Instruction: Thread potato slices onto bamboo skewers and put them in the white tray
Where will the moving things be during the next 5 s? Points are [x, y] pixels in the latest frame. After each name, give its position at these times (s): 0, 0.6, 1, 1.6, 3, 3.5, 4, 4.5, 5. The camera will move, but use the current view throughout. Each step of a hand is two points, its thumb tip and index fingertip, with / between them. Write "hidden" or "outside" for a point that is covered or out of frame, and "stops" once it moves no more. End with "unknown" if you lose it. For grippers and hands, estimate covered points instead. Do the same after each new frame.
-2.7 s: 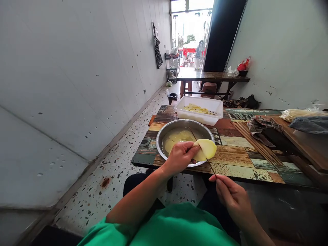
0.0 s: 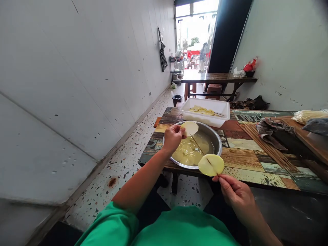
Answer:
large yellow potato slice: [211, 165] [211, 157] [211, 163] [203, 188] hidden hidden [168, 147] [175, 139] [173, 137]
bamboo skewer: [207, 159] [209, 156] [207, 159] hidden [231, 120] hidden hidden hidden hidden
bamboo skewer: hidden hidden hidden hidden hidden hidden [247, 141] [201, 166] [202, 165]
left hand: [187, 129]/[184, 130] [208, 152]/[210, 152] [209, 159]/[206, 166] [198, 183]/[195, 189] unknown
right hand: [219, 179]/[212, 180] [214, 171]/[208, 173] [219, 160]/[211, 159] unknown

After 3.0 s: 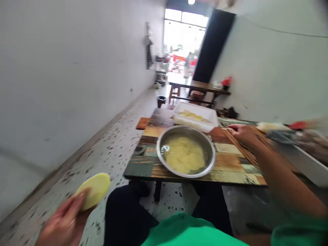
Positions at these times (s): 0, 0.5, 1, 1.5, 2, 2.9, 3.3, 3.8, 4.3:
large yellow potato slice: hidden hidden [177, 156] [186, 147] [185, 146] [188, 150] [194, 155] [197, 155] [202, 160]
bamboo skewer: hidden hidden [241, 149] [206, 174] [207, 174] [204, 176] [205, 176] [204, 174] [209, 174]
right hand: [229, 131]/[227, 131] [245, 155]/[246, 152] [246, 157]/[240, 152] [227, 198]/[217, 184] [229, 199]/[223, 184] [218, 193]/[208, 183] [215, 188]/[207, 180] [212, 184]/[203, 178] [214, 182]/[206, 178]

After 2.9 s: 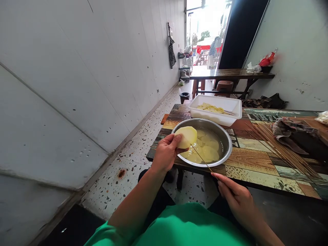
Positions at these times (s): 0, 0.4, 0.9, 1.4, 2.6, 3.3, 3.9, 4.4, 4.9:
large yellow potato slice: [186, 137] [191, 142] [192, 142] [199, 147] [204, 156] [212, 160] [232, 163] [238, 154] [233, 156]
bamboo skewer: [208, 166] [208, 166] [209, 165] [211, 164] [212, 176] [217, 174] [216, 152] [232, 144] [227, 147]
left hand: [184, 135]/[185, 136] [189, 139]/[190, 141] [193, 139]/[193, 143] [200, 147]/[199, 154] [199, 150]/[200, 155] [206, 154]/[206, 163] [230, 162]/[231, 171] [199, 153]/[199, 147] [201, 144]/[200, 144]
right hand: [220, 183]/[212, 174] [218, 178]/[210, 170] [216, 175]/[209, 168] [215, 172]/[209, 168] [216, 183]/[211, 187] [218, 178]/[210, 179] [235, 175]/[230, 178] [243, 165]/[237, 168] [239, 168]/[230, 171]

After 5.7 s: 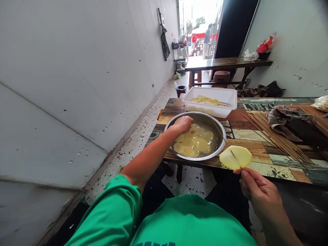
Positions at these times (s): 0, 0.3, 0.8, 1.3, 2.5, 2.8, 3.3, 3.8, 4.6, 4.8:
large yellow potato slice: [235, 157] [239, 158] [230, 159] [222, 158] [222, 160] [223, 160] [221, 159] [222, 160] [222, 160] [225, 162]
bamboo skewer: [231, 150] [234, 152] [226, 152] [217, 152] stops
medium oval potato slice: hidden [202, 139] [204, 123] [194, 119] [199, 120] [197, 120] [198, 121] [199, 121] [201, 123] [202, 123]
left hand: [189, 129]/[194, 124] [200, 142]/[203, 138] [202, 121]/[198, 120] [191, 116]/[189, 117] [194, 117]/[192, 119] [194, 116]/[191, 118] [197, 117]/[191, 119] [198, 117]/[193, 119] stops
right hand: [240, 171]/[233, 171] [243, 172]/[237, 173] [236, 172]/[229, 174] [228, 171]/[223, 172] [227, 174]/[222, 174] [230, 172]/[227, 177] [227, 170]/[226, 176] [227, 172]/[223, 174] [231, 174]/[225, 179] [234, 176]/[229, 183]

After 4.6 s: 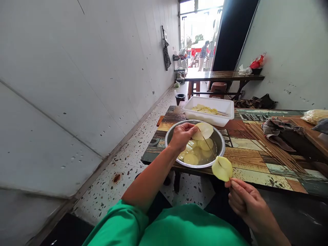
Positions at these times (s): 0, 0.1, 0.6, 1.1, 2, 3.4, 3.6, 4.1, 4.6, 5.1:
large yellow potato slice: [222, 168] [225, 170] [225, 173] [227, 174] [244, 159] [220, 163] [220, 164] [228, 164] [235, 164] [228, 165]
bamboo skewer: [217, 159] [218, 160] [218, 163] [221, 165] [241, 152] [215, 156] [215, 157] [222, 157] [230, 156] [222, 158]
medium oval potato slice: [202, 131] [203, 131] [204, 135] [207, 137] [236, 140] [210, 149] [210, 148] [217, 147] [224, 147] [217, 150]
small potato slice: hidden hidden hidden hidden hidden hidden hidden hidden [207, 138] [202, 128]
left hand: [201, 126]/[196, 128] [202, 127]/[196, 129] [199, 130]/[196, 132] [203, 134]/[198, 137] [201, 134]/[201, 134] [194, 124]/[191, 126] [194, 123]/[191, 125] [193, 139]/[193, 137] [205, 140]/[204, 141] [200, 128]/[200, 131]
right hand: [232, 182]/[226, 188] [235, 184]/[229, 191] [234, 188]/[230, 193] [235, 194]/[229, 193] [246, 173]/[238, 173] [226, 175]/[221, 178] [226, 176]/[222, 178] unknown

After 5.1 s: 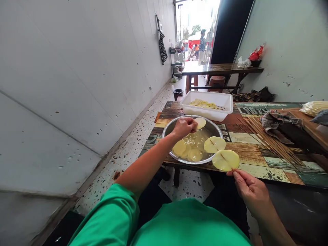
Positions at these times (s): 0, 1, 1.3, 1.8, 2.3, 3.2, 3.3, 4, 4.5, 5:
large yellow potato slice: [226, 161] [223, 159] [219, 160] [224, 159] [226, 160] [224, 158] [224, 158] [223, 158] [225, 150] [217, 151]
bamboo skewer: [220, 153] [218, 152] [214, 153] [218, 151] [220, 152] [219, 152] [220, 151] [217, 150] [221, 142] [211, 145]
medium oval potato slice: [215, 145] [212, 144] [211, 144] [213, 142] [215, 143] [214, 144] [215, 143] [213, 143] [217, 134] [205, 137]
small potato slice: [199, 123] [202, 128] [202, 127] [202, 125] [200, 122] [203, 123] [204, 122] [206, 129] [210, 121] [196, 127]
left hand: [198, 124]/[197, 126] [198, 129]/[198, 133] [199, 128]/[199, 131] [202, 126]/[199, 129] [198, 121]/[197, 124] [202, 122]/[200, 124] [203, 122]/[200, 124] [203, 127]/[199, 130] [198, 132]/[195, 127] [198, 128]/[195, 127]
right hand: [233, 172]/[227, 175] [230, 171]/[223, 172] [224, 174]/[221, 175] [231, 174]/[225, 171] [234, 172]/[229, 175] [229, 167]/[227, 172] [229, 167]/[229, 173] [228, 169]/[224, 172] [231, 161]/[224, 161] [224, 164]/[218, 159]

